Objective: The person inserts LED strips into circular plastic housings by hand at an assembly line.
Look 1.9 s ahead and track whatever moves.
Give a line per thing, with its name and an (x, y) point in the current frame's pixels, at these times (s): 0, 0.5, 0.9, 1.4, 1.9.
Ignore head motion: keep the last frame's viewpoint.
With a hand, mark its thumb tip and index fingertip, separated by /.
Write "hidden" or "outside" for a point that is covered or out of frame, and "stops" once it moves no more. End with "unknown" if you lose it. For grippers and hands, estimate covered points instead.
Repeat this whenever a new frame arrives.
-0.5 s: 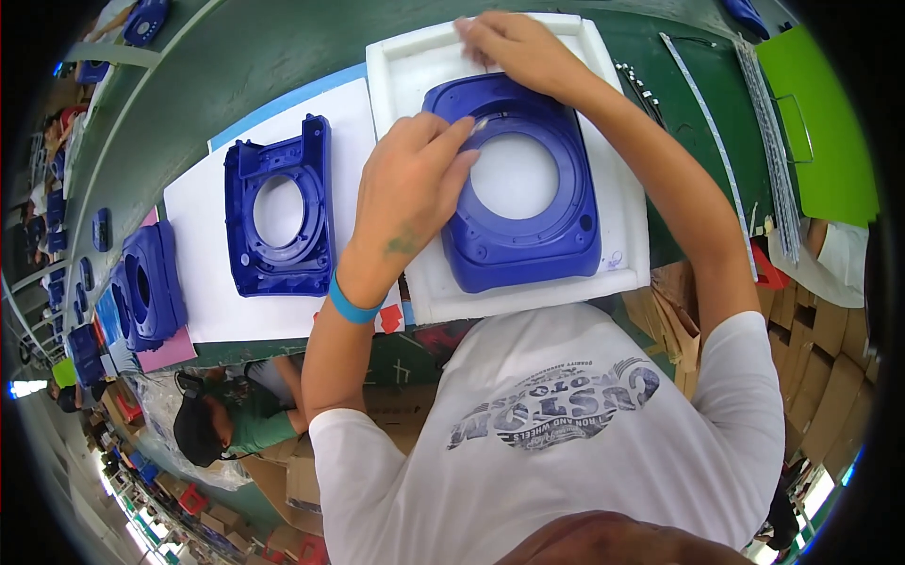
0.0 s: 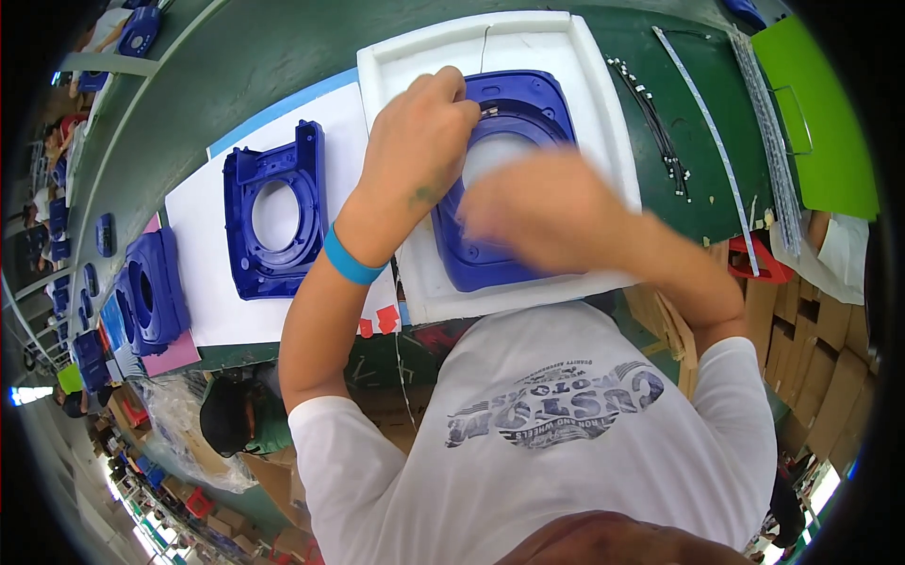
thin white flexible LED strip: (397, 304) (426, 288) (508, 225) (513, 240) (525, 242)
left hand: (459, 126)/(463, 126) (467, 115)/(478, 109) (477, 124)/(483, 115) (495, 109)/(492, 70) (498, 251)/(496, 239)
right hand: (485, 230)/(463, 224) (501, 383)/(502, 371) (654, 128)/(629, 113) (588, 129)/(568, 99) (566, 143)/(550, 111)

